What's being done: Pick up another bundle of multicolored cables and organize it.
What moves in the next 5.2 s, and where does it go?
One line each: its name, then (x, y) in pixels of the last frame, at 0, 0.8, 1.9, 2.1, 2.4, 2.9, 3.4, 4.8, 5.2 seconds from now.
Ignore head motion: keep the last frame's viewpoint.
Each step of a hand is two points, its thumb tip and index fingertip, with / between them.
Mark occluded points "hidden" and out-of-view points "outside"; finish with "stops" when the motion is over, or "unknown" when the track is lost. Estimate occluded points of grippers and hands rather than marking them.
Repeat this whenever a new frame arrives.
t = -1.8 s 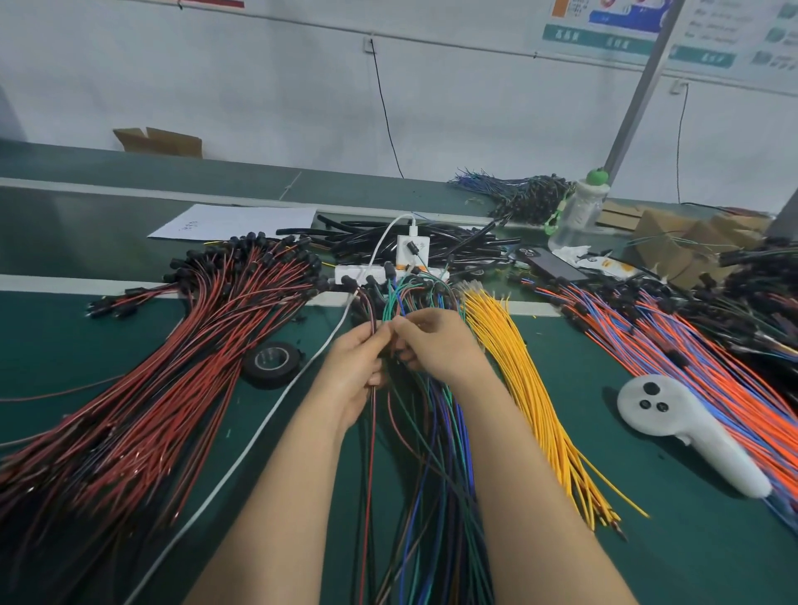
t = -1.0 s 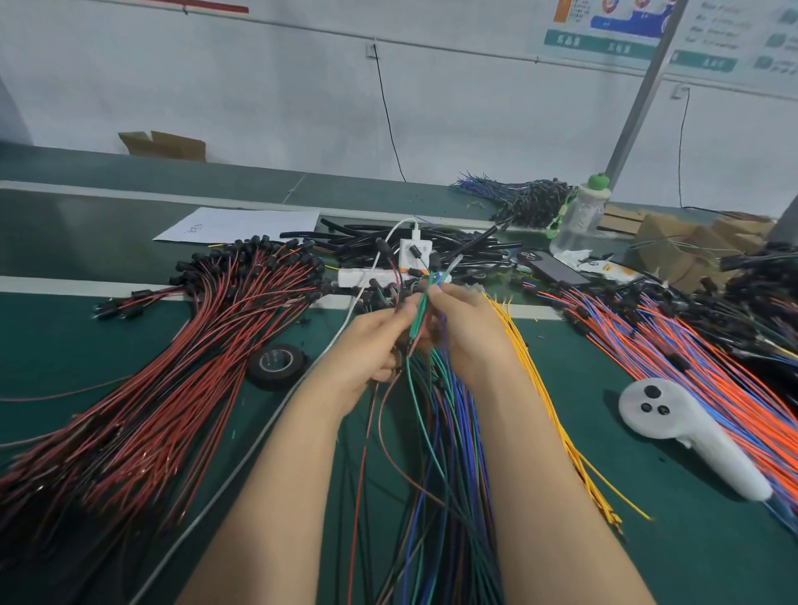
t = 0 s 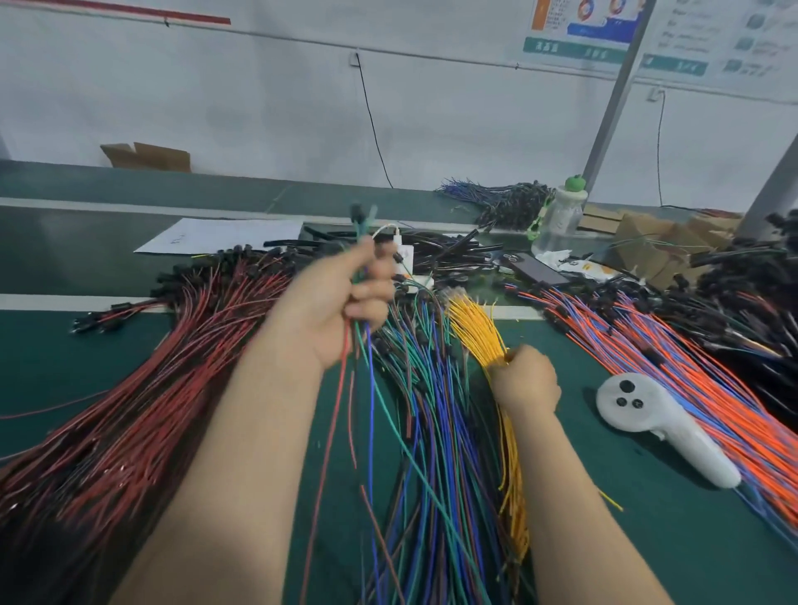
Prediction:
multicolored cable bundle: (358, 327) (393, 250) (503, 339) (500, 336) (449, 306) (426, 233) (504, 286) (529, 306) (535, 306)
left hand: (373, 241)/(393, 253) (437, 201)/(441, 205) (516, 293)/(520, 292) (495, 279)/(512, 280) (438, 232)/(454, 230) (406, 134)/(434, 198) (436, 299)/(440, 339) (421, 333)/(431, 348) (414, 314)/(431, 337)
right hand: (498, 366)/(508, 364) (583, 323)/(582, 324) (563, 288)/(537, 280) (524, 297)/(489, 289) (484, 283)/(475, 293) (434, 168)/(426, 209) (494, 236)/(484, 268) (512, 277)/(491, 296) (511, 279)/(499, 297)

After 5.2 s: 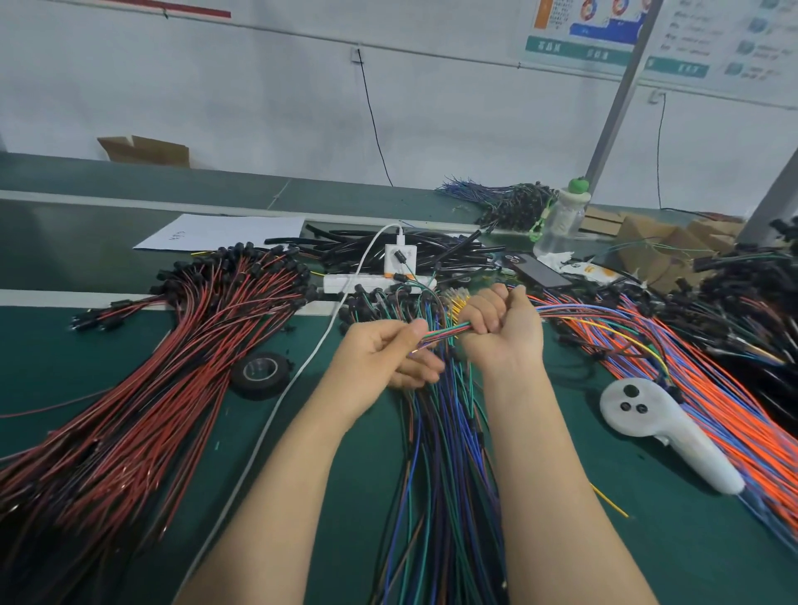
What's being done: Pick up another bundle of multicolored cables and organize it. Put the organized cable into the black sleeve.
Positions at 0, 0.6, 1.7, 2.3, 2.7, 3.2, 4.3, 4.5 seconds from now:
multicolored cable bundle: (542, 311) (531, 309) (569, 262) (587, 258) (561, 298) (544, 324) (613, 350) (616, 352)
black sleeve: hidden hidden (452, 243) (520, 164) (464, 324) (444, 262) (365, 337) (374, 338)
left hand: (421, 316)/(438, 339) (434, 328)/(442, 334) (457, 266)/(447, 247) (522, 158)/(526, 155) (462, 325)/(456, 354) (465, 326)/(451, 360) (447, 345)/(449, 343) (460, 346)/(460, 347)
right hand: (517, 282)/(506, 301) (510, 281)/(490, 302) (559, 240)/(539, 243) (583, 233)/(547, 227) (501, 282)/(509, 312) (479, 321)/(484, 331) (593, 327)/(577, 345) (593, 328)/(577, 345)

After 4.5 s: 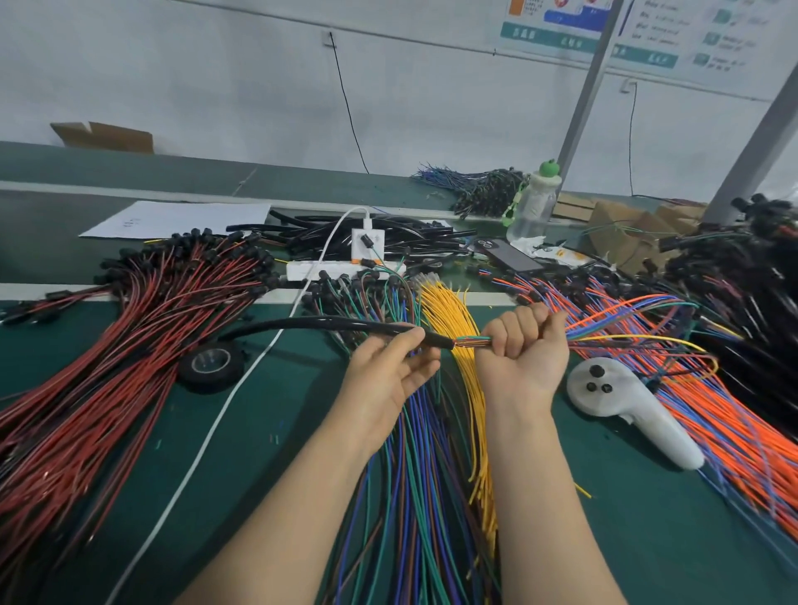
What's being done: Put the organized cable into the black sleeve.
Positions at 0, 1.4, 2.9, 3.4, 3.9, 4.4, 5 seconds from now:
multicolored cable bundle: (580, 331) (588, 329) (592, 336) (594, 342) (592, 341) (597, 342) (585, 343)
black sleeve: (330, 323) (327, 332) (351, 338) stops
left hand: (422, 329)/(422, 330) (435, 332)/(433, 332) (444, 337)/(457, 341) (442, 334)/(450, 336) (438, 330)/(442, 328) (445, 336)/(454, 336) (440, 333)/(447, 333)
right hand: (558, 307)/(541, 324) (573, 302)/(541, 314) (583, 307)/(552, 317) (586, 308)/(553, 319) (583, 306)/(550, 316) (588, 305)/(556, 316) (572, 305)/(543, 316)

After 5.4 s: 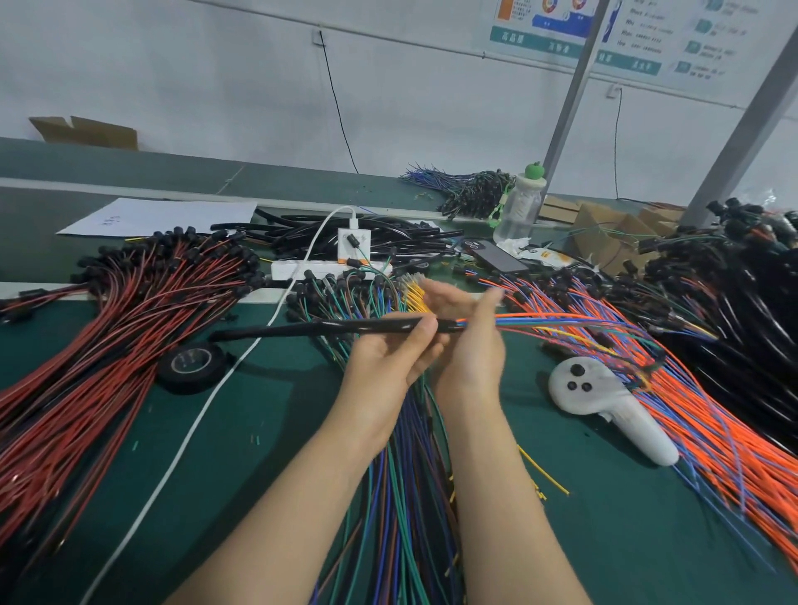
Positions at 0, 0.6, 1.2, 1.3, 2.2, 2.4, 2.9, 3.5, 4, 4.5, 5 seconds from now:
multicolored cable bundle: (511, 322) (439, 303) (370, 283) (340, 275) (320, 302) (319, 298) (320, 297) (363, 306) (444, 295) outside hidden
black sleeve: (330, 328) (268, 286) (179, 289) (184, 291) (282, 308) (286, 303) (290, 304) (342, 312) (422, 299) outside hidden
left hand: (429, 321)/(437, 318) (413, 292)/(424, 292) (355, 252)/(384, 273) (317, 242)/(342, 258) (339, 264)/(358, 284) (349, 260)/(367, 281) (341, 254)/(362, 285) (424, 280)/(408, 293) (489, 289)/(468, 319) outside outside
right hand: (491, 286)/(430, 290) (464, 269)/(436, 285) (431, 257)/(378, 254) (461, 260)/(424, 256) (470, 273)/(425, 273) (471, 274)/(425, 265) unknown

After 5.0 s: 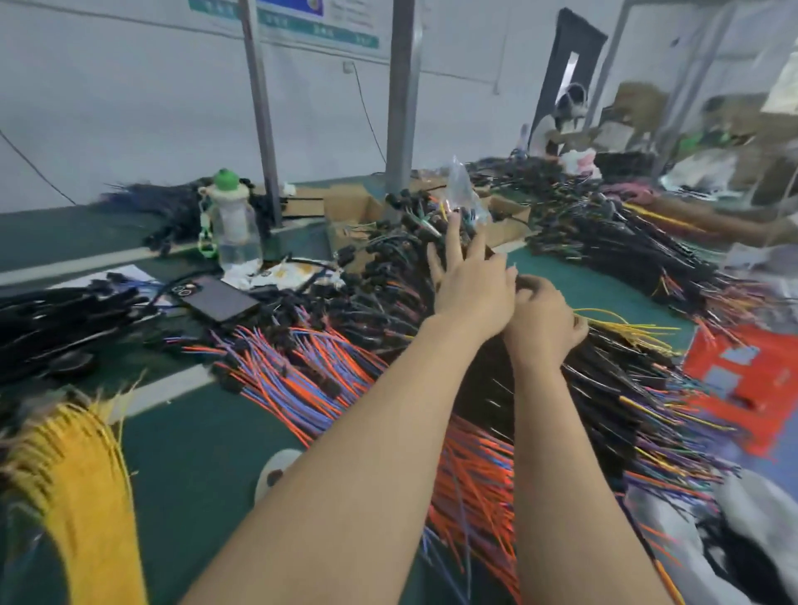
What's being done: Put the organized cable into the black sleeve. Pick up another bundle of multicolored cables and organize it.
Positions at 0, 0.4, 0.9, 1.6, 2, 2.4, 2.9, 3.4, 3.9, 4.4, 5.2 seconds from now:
left hand: (511, 262)/(506, 261) (170, 209)/(194, 198) unknown
right hand: (534, 294)/(521, 279) (252, 243)/(242, 221) unknown

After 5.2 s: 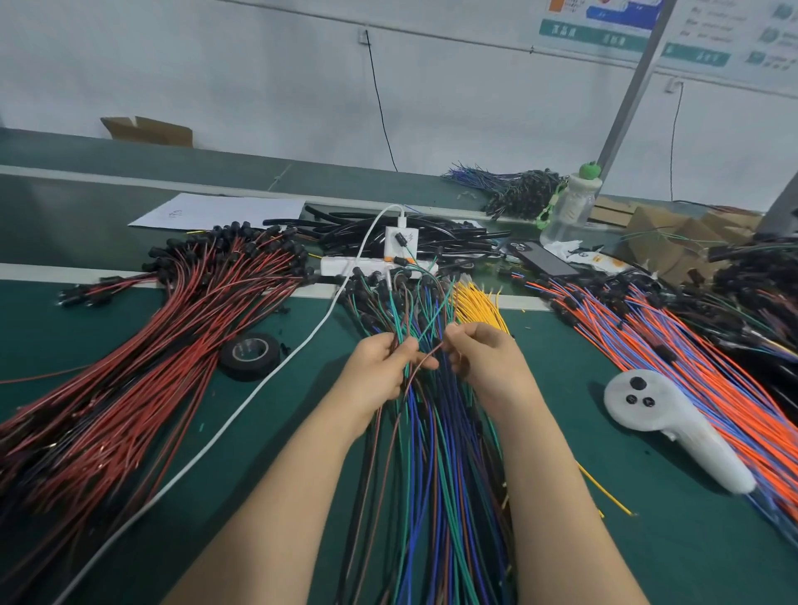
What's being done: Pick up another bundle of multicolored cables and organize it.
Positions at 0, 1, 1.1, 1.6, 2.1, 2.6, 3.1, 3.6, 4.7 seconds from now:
multicolored cable bundle: (403, 374) (404, 378) (401, 377) (406, 381) (336, 359) (402, 365) (470, 350) (508, 294) (512, 324)
left hand: (413, 337)/(419, 350) (422, 339)/(424, 346) (419, 343)/(415, 353) (430, 335)/(439, 359) (338, 271)/(351, 283) (416, 291)/(430, 308) (479, 290)/(501, 300) (517, 214)/(541, 223) (526, 268)/(536, 270)
right hand: (447, 326)/(447, 339) (430, 323)/(431, 330) (429, 327)/(430, 330) (442, 312)/(434, 335) (510, 361)/(521, 368) (514, 357)/(513, 362) (479, 314)/(471, 319) (562, 326)/(575, 323) (523, 254)/(508, 245)

